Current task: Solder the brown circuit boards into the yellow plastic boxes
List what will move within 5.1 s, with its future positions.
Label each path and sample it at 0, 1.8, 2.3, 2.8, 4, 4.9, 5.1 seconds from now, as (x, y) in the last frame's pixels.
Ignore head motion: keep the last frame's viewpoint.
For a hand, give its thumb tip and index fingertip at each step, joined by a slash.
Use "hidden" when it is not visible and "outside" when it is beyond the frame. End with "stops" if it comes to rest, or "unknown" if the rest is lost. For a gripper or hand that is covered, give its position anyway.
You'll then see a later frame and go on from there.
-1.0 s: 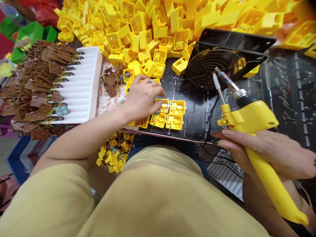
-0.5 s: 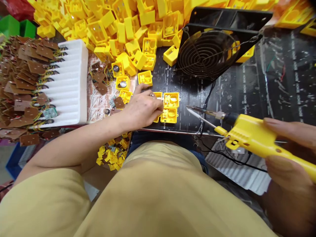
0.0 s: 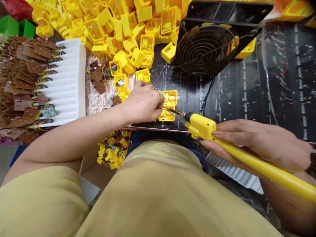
yellow soldering gun: (202, 127) hidden hidden (207, 101) (117, 97) (172, 98) (183, 98)
yellow plastic box: (170, 98) (170, 98) (170, 98) (170, 98) (123, 122) (169, 109) (179, 107)
yellow plastic box: hidden hidden hidden (155, 99) (119, 126) hidden hidden
yellow plastic box: hidden hidden hidden (151, 114) (100, 129) (109, 166) hidden
brown circuit board with wires: hidden hidden hidden (147, 104) (102, 135) hidden hidden
left hand: (157, 107)/(155, 111) (160, 111)/(156, 117) (159, 112)/(156, 116) (152, 109)/(152, 102) (101, 142)/(101, 139) (104, 162)/(107, 160) (123, 158)/(126, 159)

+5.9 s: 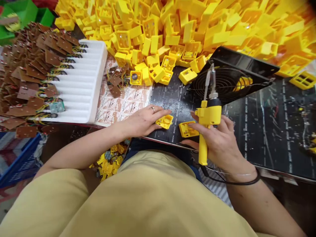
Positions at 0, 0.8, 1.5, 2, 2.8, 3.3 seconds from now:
yellow soldering gun: (208, 116) (190, 111) (189, 110) (177, 107) (168, 101) (165, 103)
yellow plastic box: (189, 129) (175, 123) (178, 129) (201, 131) stops
yellow plastic box: (164, 121) (158, 118) (158, 118) (169, 123) (181, 126) (189, 128)
yellow plastic box: (135, 78) (135, 78) (137, 85) (155, 124) stops
brown circuit board with wires: hidden hidden hidden (117, 83) (112, 25) (123, 121)
left hand: (163, 129)/(171, 114) (153, 127)/(159, 111) (139, 90)/(139, 76) (158, 128)/(163, 115) (113, 25)/(107, 13) (125, 119)/(127, 119)
right hand: (182, 139)/(187, 126) (174, 132)/(174, 121) (172, 135)/(175, 123) (167, 128)/(165, 119) (155, 127)/(156, 115) (154, 128)/(152, 117)

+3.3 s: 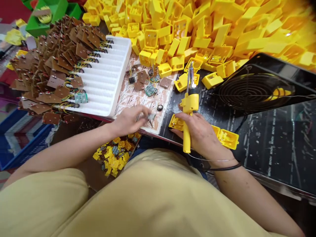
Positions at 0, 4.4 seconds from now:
yellow soldering gun: (190, 104) (276, 128)
yellow plastic box: (177, 122) (196, 127)
left hand: (145, 116)/(147, 115) (168, 119)/(168, 120)
right hand: (173, 128)/(174, 116) (241, 150)/(237, 134)

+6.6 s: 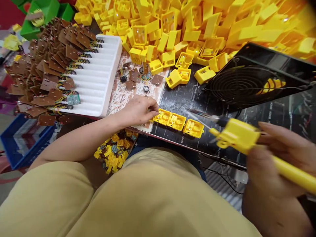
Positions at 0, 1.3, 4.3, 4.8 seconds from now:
yellow soldering gun: (238, 136) (195, 131) hidden hidden
brown circuit board with wires: (157, 80) (157, 80) (142, 58) (177, 105)
left hand: (154, 113)/(154, 113) (156, 111)/(154, 113) (148, 60)/(149, 66) (181, 107)/(174, 107)
right hand: (241, 141)/(265, 121) (199, 140)/(217, 120) unknown

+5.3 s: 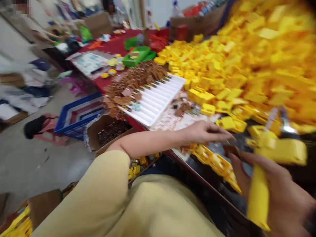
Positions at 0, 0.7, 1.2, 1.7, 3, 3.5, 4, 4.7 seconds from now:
yellow soldering gun: (276, 150) outside (314, 189) (282, 221) hidden (273, 201) outside (252, 166)
yellow plastic box: (233, 181) (233, 181) (233, 181) (233, 181) (233, 181) (233, 181) (233, 181) (221, 168)
yellow plastic box: (220, 165) (220, 165) (220, 165) (224, 163) (221, 164) (221, 164) (222, 164) (203, 154)
brown circuit board with wires: (230, 150) (222, 163) (202, 154) hidden hidden hidden hidden (185, 144)
left hand: (230, 142)/(231, 144) (237, 162)/(232, 158) (215, 153)/(213, 154) (209, 154)/(204, 156) (213, 152)/(211, 154) (212, 151)/(210, 153) (215, 150)/(210, 151) (199, 121)/(206, 118)
right hand: (231, 154)/(246, 149) (237, 170)/(276, 170) (260, 199)/(264, 194) (281, 236)/(289, 227) unknown

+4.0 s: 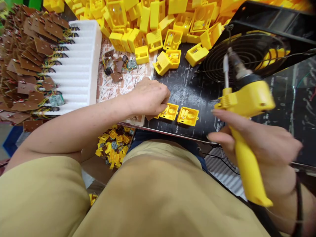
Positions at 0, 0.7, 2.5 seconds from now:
yellow soldering gun: (247, 101) (189, 99) (207, 137)
yellow plastic box: (188, 117) (175, 113) (173, 110)
yellow plastic box: (169, 112) (152, 112) hidden
left hand: (159, 102)/(159, 105) (133, 80)/(141, 71) (160, 108)/(161, 110)
right hand: (209, 132)/(214, 112) (169, 120)/(171, 113) (211, 152)/(216, 147)

